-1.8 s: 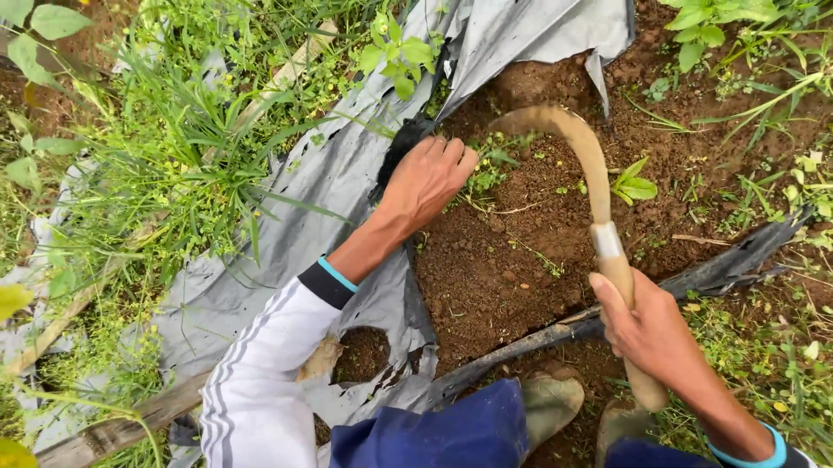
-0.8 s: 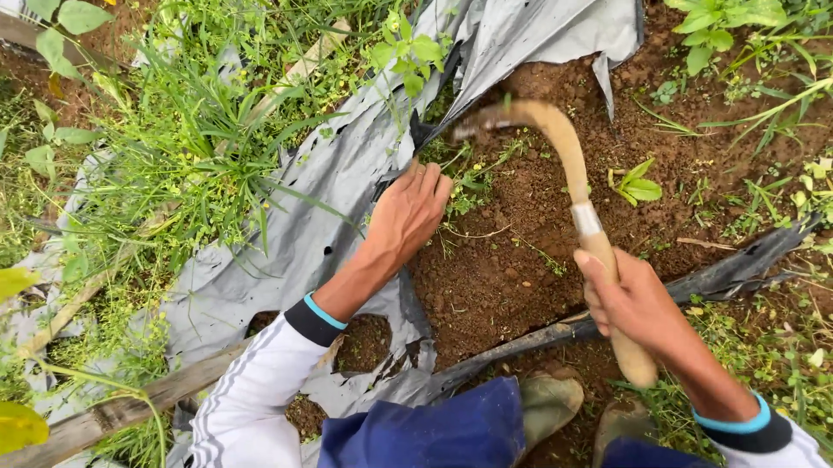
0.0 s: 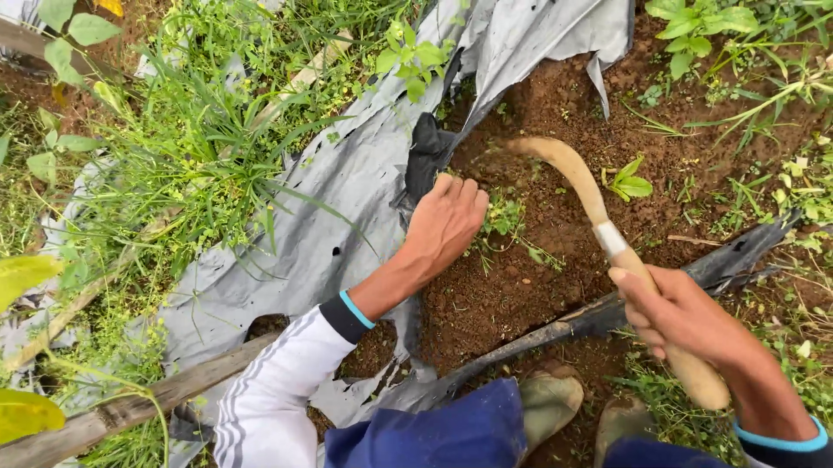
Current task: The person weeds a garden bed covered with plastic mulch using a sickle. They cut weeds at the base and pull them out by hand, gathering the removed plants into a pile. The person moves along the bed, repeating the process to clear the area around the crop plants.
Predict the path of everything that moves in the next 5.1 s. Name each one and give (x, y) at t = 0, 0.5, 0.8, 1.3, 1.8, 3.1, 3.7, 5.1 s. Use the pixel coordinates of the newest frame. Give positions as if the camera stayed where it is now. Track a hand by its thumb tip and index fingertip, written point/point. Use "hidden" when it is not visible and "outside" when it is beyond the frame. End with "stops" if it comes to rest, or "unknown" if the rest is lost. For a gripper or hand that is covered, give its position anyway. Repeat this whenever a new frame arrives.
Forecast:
sickle with wooden handle: (604, 229) (593, 239) (615, 235) (611, 203) (652, 228) (761, 211) (755, 185) (776, 217)
bundle of cut green weeds: (501, 218) (525, 214) (519, 196) (551, 193) (533, 177) (688, 148) (722, 152) (773, 173)
left hand: (470, 200)/(467, 210) (493, 187)/(501, 186) (485, 177)/(486, 186) (507, 183)/(524, 171) (495, 171)/(497, 159) (647, 128)/(660, 124) (667, 131)/(731, 125) (765, 158)/(795, 151)
right hand: (617, 280)/(631, 308) (600, 289)/(614, 314) (617, 289)/(621, 315) (598, 255)/(621, 267) (638, 280)/(644, 297) (718, 259)/(711, 270) (715, 239)/(716, 249) (714, 253)/(711, 262)

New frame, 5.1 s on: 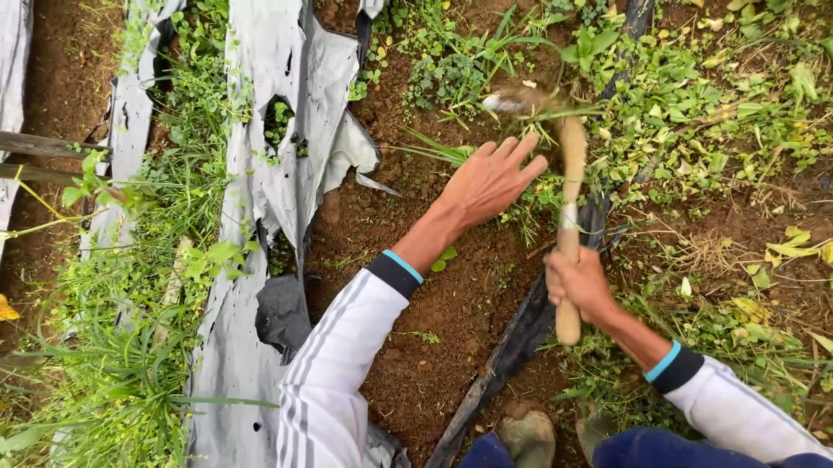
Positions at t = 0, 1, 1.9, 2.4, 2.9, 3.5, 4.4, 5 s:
sickle with wooden handle: (570, 205) (809, 331) outside (791, 437) outside (759, 419) outside (823, 429)
bundle of cut green weeds: (527, 189) (613, 227) (687, 384) (732, 418) (740, 409) (733, 398) (753, 395) (766, 395)
left hand: (523, 173)/(541, 157) (588, 191)/(579, 201) (673, 433)/(716, 409) (690, 398)/(739, 411) outside/(672, 426) (735, 424)/(661, 335) (777, 435)/(662, 340) (746, 376)/(718, 256)
right hand: (547, 256)/(548, 266) (729, 386)/(736, 395) (815, 451)/(827, 447) outside outside (742, 462)/(749, 463) (814, 428)/(806, 431) (813, 449)/(798, 443)

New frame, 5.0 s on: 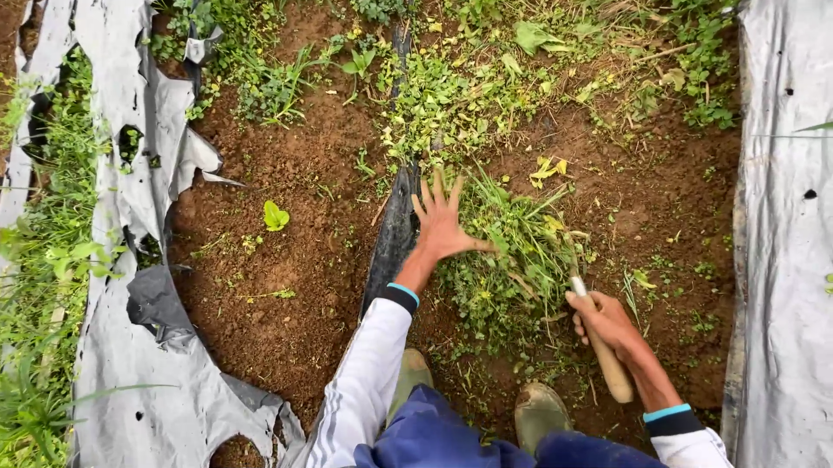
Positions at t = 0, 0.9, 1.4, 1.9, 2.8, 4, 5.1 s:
sickle with wooden handle: (578, 285) (576, 311) (574, 307) (580, 362) hidden hidden hidden
left hand: (500, 250)/(460, 173) (540, 295)/(461, 255) (524, 307)/(463, 265) (532, 306)/(451, 240) unknown
right hand: (569, 297)/(575, 305) (572, 306)/(570, 332) (568, 315)/(554, 296) (570, 316)/(575, 317) unknown

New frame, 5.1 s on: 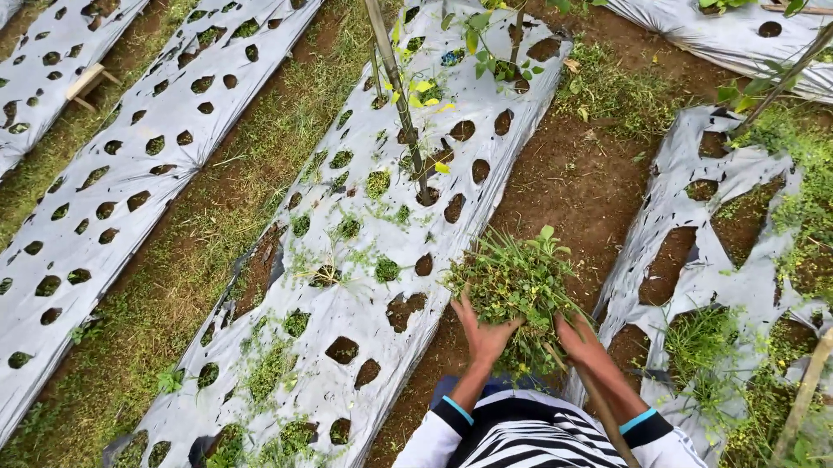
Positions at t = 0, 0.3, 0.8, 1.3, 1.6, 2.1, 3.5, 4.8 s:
sickle with wooden handle: (586, 380) (614, 315) (631, 171) (711, 35) outside outside (566, 140) (473, 215)
bundle of cut green weeds: (515, 291) (550, 222) (610, 88) outside outside outside hidden hidden
left hand: (523, 319)/(460, 292) (556, 245)/(496, 223) (609, 95)/(565, 75) outside outside outside (664, 27)/(662, 32) (650, 353)/(650, 357)
right hand: (558, 313)/(568, 312) (593, 241)/(604, 256) (636, 106)/(647, 136) outside/(718, 24) outside outside (569, 131)/(560, 136) (484, 222)/(482, 210)

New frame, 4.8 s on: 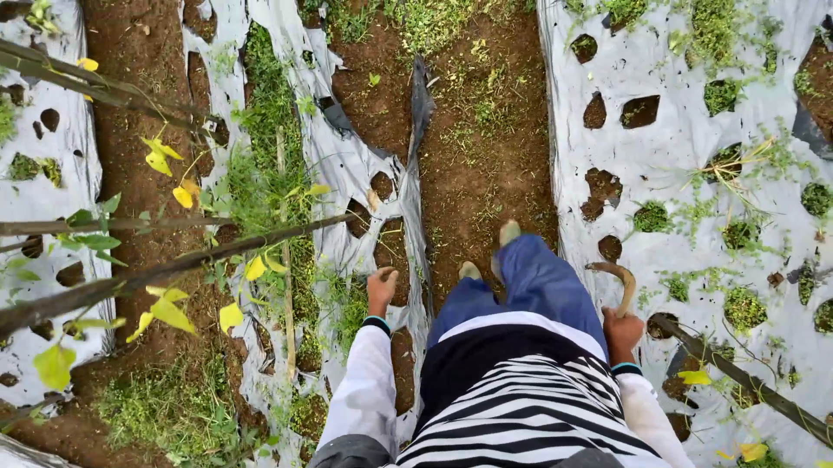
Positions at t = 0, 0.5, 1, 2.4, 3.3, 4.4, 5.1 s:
sickle with wooden handle: (622, 308) (606, 216) (548, 35) (509, 101) (489, 96) (517, 99) (525, 88)
left hand: (397, 268)/(394, 265) (424, 170)/(427, 173) (437, 73)/(437, 76) (464, 116)/(471, 103) (475, 92)/(469, 66) (484, 108)/(495, 81) (488, 98)/(499, 87)
right hand: (604, 307)/(614, 320) (604, 218)/(600, 213) (544, 45)/(552, 43) (504, 107)/(504, 112) (487, 104)/(488, 107) (512, 106)/(512, 110) (517, 96)/(517, 99)

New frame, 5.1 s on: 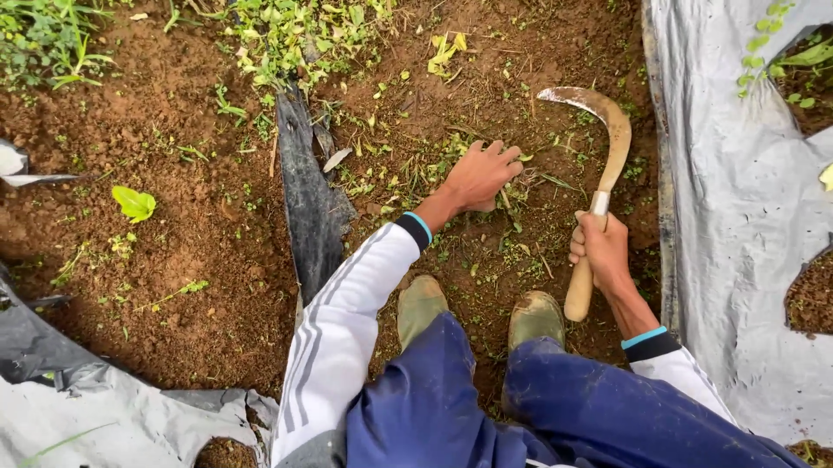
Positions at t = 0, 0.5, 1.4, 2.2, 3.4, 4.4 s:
sickle with wooden handle: (603, 195) (546, 193) (511, 181) (448, 205) (529, 185) (518, 184)
small clump of weed scraps: (497, 192) (462, 226) (439, 220) (416, 225) (452, 234) (449, 235)
left hand: (489, 191)/(518, 166) (446, 247)/(471, 202) (424, 231)/(429, 192) (403, 228)/(400, 200) (435, 233)/(445, 201) (438, 234)/(450, 206)
right hand: (579, 217)/(576, 221) (537, 216)/(536, 220) (499, 208)/(498, 209) (459, 230)/(461, 233) (515, 212)/(516, 214) (512, 214)/(511, 217)

